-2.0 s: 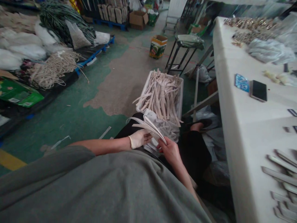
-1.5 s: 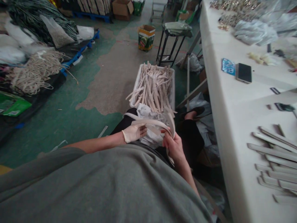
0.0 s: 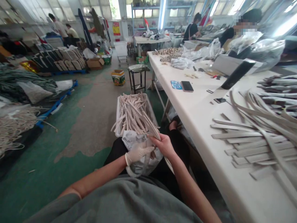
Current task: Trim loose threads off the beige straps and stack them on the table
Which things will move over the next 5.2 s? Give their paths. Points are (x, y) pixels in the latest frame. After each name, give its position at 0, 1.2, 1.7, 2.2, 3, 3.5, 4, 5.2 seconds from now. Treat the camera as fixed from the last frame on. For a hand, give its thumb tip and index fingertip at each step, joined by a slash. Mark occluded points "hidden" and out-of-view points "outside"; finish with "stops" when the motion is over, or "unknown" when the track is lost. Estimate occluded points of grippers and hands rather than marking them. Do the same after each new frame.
bunch of beige straps: (153, 130) (156, 126) (176, 145) (181, 142) (142, 139) (160, 131) (159, 130) (154, 139)
clear plastic sleeve: hidden hidden hidden (140, 125) (135, 106) (148, 149) (147, 154) (148, 158)
beige strap: hidden hidden (163, 136) (168, 132) hidden hidden (154, 114) (143, 140)
right hand: (151, 137)/(149, 138) (155, 133)/(154, 128) (172, 146)/(170, 145) (175, 144)/(171, 144) (132, 150)/(134, 151) (149, 138)/(148, 140) (151, 138)/(150, 141) (151, 145)/(152, 147)

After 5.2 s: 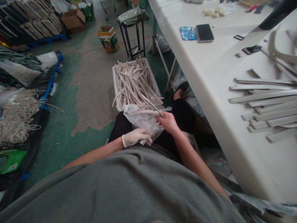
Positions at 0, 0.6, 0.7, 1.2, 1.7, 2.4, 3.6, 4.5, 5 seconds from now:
bunch of beige straps: (157, 110) (165, 108) (163, 111) (158, 126) (157, 118) (158, 117) (155, 118) (147, 127) (136, 122)
clear plastic sleeve: (151, 129) (105, 108) (81, 106) (110, 127) (114, 125) (114, 125) (113, 126) (113, 126) (113, 122)
beige strap: (145, 112) (145, 120) (146, 122) (139, 137) (139, 129) (139, 129) (138, 130) (136, 130) (128, 125)
left hand: (151, 136)/(153, 136) (65, 94)/(69, 92) (49, 91)/(53, 91) (118, 121)/(121, 123) (120, 123)/(123, 124) (121, 123)/(123, 124) (119, 124)/(122, 124) (122, 125)/(123, 125) (126, 122)/(126, 124)
right hand: (154, 116)/(155, 118) (157, 119)/(159, 126) (155, 123)/(156, 128) (150, 136)/(152, 137) (149, 129)/(151, 131) (150, 130)/(153, 133) (146, 131)/(150, 134) (143, 130)/(146, 134) (137, 128)/(145, 134)

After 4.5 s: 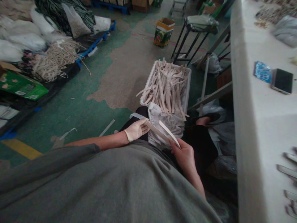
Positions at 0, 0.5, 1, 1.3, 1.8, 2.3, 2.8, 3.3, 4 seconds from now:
bunch of beige straps: (173, 137) (164, 126) (159, 124) (163, 126) (172, 130) (165, 126) (175, 130) (168, 148) (218, 159)
clear plastic sleeve: (138, 116) (141, 113) (139, 111) (138, 108) (143, 112) (144, 113) (152, 117) (154, 118) (160, 136)
beige strap: (159, 133) (154, 124) (152, 122) (153, 122) (159, 126) (154, 122) (160, 125) (161, 130) (164, 142)
left hand: (146, 120)/(147, 120) (152, 120)/(151, 121) (153, 116)/(153, 118) (152, 116)/(152, 118) (153, 118)/(153, 119) (162, 123)/(161, 126) (163, 123)/(163, 126) (162, 125)/(165, 129) (141, 94)/(146, 93)
right hand: (169, 139)/(167, 142) (163, 132)/(167, 142) (161, 130)/(163, 140) (164, 131)/(166, 140) (166, 133)/(169, 143) (166, 132)/(167, 142) (171, 134)/(167, 135) (170, 143)/(166, 139) (196, 161)/(191, 162)

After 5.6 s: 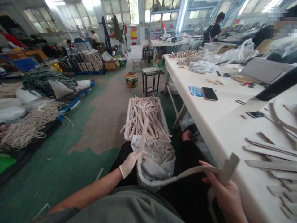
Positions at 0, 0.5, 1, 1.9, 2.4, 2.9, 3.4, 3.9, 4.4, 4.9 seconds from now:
bunch of beige straps: (226, 172) (203, 185) (188, 165) (189, 159) (167, 155) (166, 149) (176, 139) (188, 129) (156, 155) (159, 152)
beige strap: (151, 185) (155, 162) hidden hidden hidden hidden hidden hidden hidden hidden
clear plastic sleeve: hidden hidden hidden (149, 142) (152, 159) (153, 152) (163, 155) (158, 149) (147, 165) (151, 158)
right hand: (204, 169)/(202, 163) (190, 185)/(188, 181) (187, 168)/(184, 163) (177, 162)/(171, 164) (159, 154)/(156, 153) (155, 159)/(157, 159) (169, 144)/(170, 146) (177, 133)/(179, 135) (152, 157)/(149, 164) (153, 159)/(154, 159)

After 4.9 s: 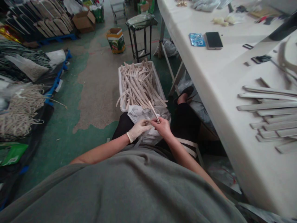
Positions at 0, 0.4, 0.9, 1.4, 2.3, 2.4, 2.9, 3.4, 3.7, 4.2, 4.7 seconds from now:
bunch of beige straps: (155, 115) (161, 110) (165, 109) (154, 117) (151, 124) (148, 126) (143, 123) (144, 119) (144, 119) (145, 117) (133, 119)
clear plastic sleeve: (149, 121) (155, 123) (156, 123) (107, 93) (121, 125) (121, 125) (123, 125) (120, 125) (113, 122) (115, 124) (119, 122)
beige strap: hidden hidden hidden hidden (143, 134) (141, 134) (139, 130) (137, 123) (133, 123) (136, 124) (127, 122)
left hand: (152, 126)/(151, 123) (154, 131)/(153, 128) (154, 141)/(154, 141) (70, 80)/(74, 79) (129, 122)/(131, 124) (130, 122)/(132, 125) (133, 123)/(135, 125) (130, 122)/(131, 123) (124, 120)/(126, 121) (128, 122)/(129, 123) (131, 120)/(133, 123)
right hand: (150, 121)/(152, 122) (157, 117)/(158, 118) (159, 115)/(160, 116) (156, 119)/(152, 125) (146, 131)/(149, 138) (144, 133)/(148, 138) (142, 128)/(147, 132) (143, 124)/(141, 121) (141, 125)/(145, 127) (141, 124)/(139, 120) (137, 124)/(136, 120)

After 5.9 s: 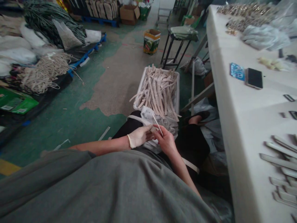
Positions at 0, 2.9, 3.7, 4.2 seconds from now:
bunch of beige straps: (158, 126) (201, 141) (200, 144) (167, 127)
right hand: (155, 131)/(153, 127) (197, 143)/(193, 140) (198, 144)/(193, 142) (166, 121)/(158, 123)

